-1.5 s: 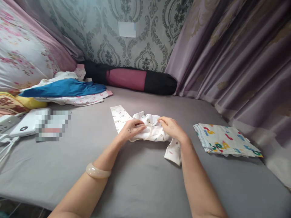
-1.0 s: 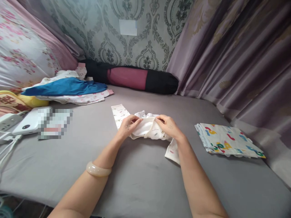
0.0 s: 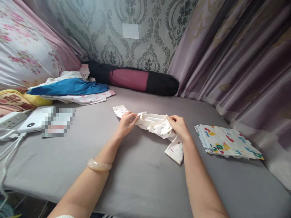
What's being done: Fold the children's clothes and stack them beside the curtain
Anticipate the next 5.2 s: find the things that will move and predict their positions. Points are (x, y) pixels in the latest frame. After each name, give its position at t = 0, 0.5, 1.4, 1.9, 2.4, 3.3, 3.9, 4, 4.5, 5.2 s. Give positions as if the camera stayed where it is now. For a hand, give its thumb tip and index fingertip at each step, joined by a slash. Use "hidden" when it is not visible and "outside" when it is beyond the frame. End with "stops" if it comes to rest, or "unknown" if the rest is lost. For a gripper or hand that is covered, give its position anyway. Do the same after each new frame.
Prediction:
white patterned baby shirt: (152, 125) (152, 122) (146, 101) (145, 102) (144, 116) (150, 101) (147, 108) (148, 109) (149, 106) (135, 141)
left hand: (139, 117)/(139, 118) (132, 107)/(131, 109) (130, 66)/(127, 71) unknown
right hand: (168, 117)/(167, 120) (172, 118)/(169, 118) (175, 83)/(173, 87) (179, 80)/(178, 84) (175, 93)/(169, 95) (182, 88)/(176, 87) (176, 83)/(173, 86) (176, 81)/(173, 86) (177, 80)/(174, 84) (174, 94)/(171, 100)

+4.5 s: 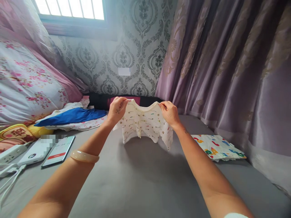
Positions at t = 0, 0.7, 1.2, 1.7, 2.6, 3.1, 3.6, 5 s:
white patterned baby shirt: (142, 123) (134, 151) (138, 154) (136, 155) (138, 148) (137, 145) stops
left hand: (128, 101)/(129, 102) (118, 108)/(119, 110) (130, 129)/(129, 129) (131, 129)/(129, 130) (129, 126)/(127, 126) (111, 128)/(106, 131) (108, 139)/(103, 140) (111, 142)/(109, 145)
right hand: (159, 103)/(158, 106) (157, 113)/(157, 117) (152, 131)/(152, 132) (150, 131)/(151, 133) (151, 127)/(152, 128) (163, 133)/(166, 139) (170, 144)/(171, 147) (163, 145)/(164, 150)

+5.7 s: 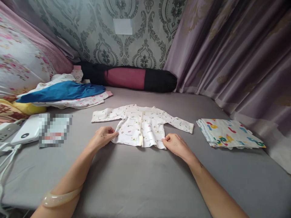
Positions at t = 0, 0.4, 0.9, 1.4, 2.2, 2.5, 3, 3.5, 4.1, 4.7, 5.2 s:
left hand: (119, 133)/(114, 137) (117, 133)/(113, 137) (142, 147)/(138, 139) (139, 135)/(131, 142) (139, 135)/(131, 144) (141, 143)/(138, 148) (139, 140)/(140, 141) (150, 131)/(151, 130) (155, 134)/(153, 127) (158, 134)/(156, 126) (153, 130)/(149, 121)
right hand: (164, 140)/(166, 145) (168, 140)/(169, 144) (143, 150)/(142, 143) (144, 142)/(143, 146) (145, 139)/(144, 142) (148, 132)/(147, 135) (166, 132)/(166, 134) (163, 130)/(164, 132) (165, 130)/(161, 130) (153, 113)/(151, 114) (155, 106)/(153, 107)

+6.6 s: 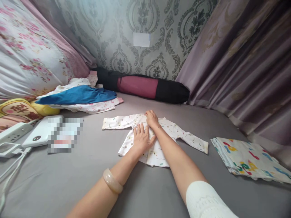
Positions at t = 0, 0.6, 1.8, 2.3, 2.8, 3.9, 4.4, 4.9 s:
left hand: (155, 136)/(147, 126) (157, 140)/(155, 132) (168, 140)/(170, 136) (173, 132)/(175, 129) (175, 126)/(176, 126) (173, 126)/(175, 124) (173, 134)/(175, 129) (175, 136)/(175, 129)
right hand: (147, 114)/(145, 114) (163, 142)/(159, 133) (177, 139)/(177, 132) (176, 140)/(176, 134) (176, 141)/(176, 136) (177, 140)/(176, 136) (187, 138)/(183, 133) (206, 143)/(202, 139)

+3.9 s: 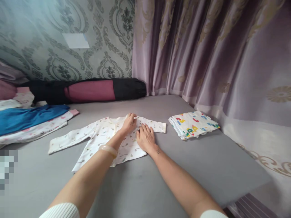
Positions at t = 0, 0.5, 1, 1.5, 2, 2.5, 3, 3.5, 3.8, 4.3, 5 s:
left hand: (135, 120)/(137, 117) (136, 127)/(138, 122) (138, 128)/(138, 121) (134, 128)/(138, 123) (137, 128)/(138, 122) (139, 127)/(137, 120) (140, 127)/(139, 119) (130, 125)/(130, 120) (111, 126)/(114, 124) (108, 130)/(111, 124) (110, 127)/(112, 124)
right hand: (138, 131)/(138, 128) (147, 125)/(145, 123) (163, 123)/(162, 121) (166, 124)/(164, 124) (158, 108)/(158, 108) (140, 100)/(142, 102) (134, 105)/(135, 107) (138, 109)/(138, 110) (131, 114)/(131, 113) (120, 120)/(123, 117) (114, 128)/(109, 126)

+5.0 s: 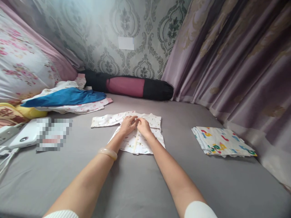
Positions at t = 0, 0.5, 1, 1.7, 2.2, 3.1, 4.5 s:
left hand: (136, 121)/(138, 118) (137, 122)/(138, 120) (137, 122)/(138, 120) (136, 123)/(139, 121) (136, 121)/(138, 120) (141, 124)/(143, 119) (134, 132)/(131, 126)
right hand: (140, 122)/(136, 120) (143, 123)/(149, 119) (151, 122)/(157, 119) (160, 116)/(161, 116) (163, 118)/(161, 117) (148, 121)/(154, 117) (135, 122)/(137, 116)

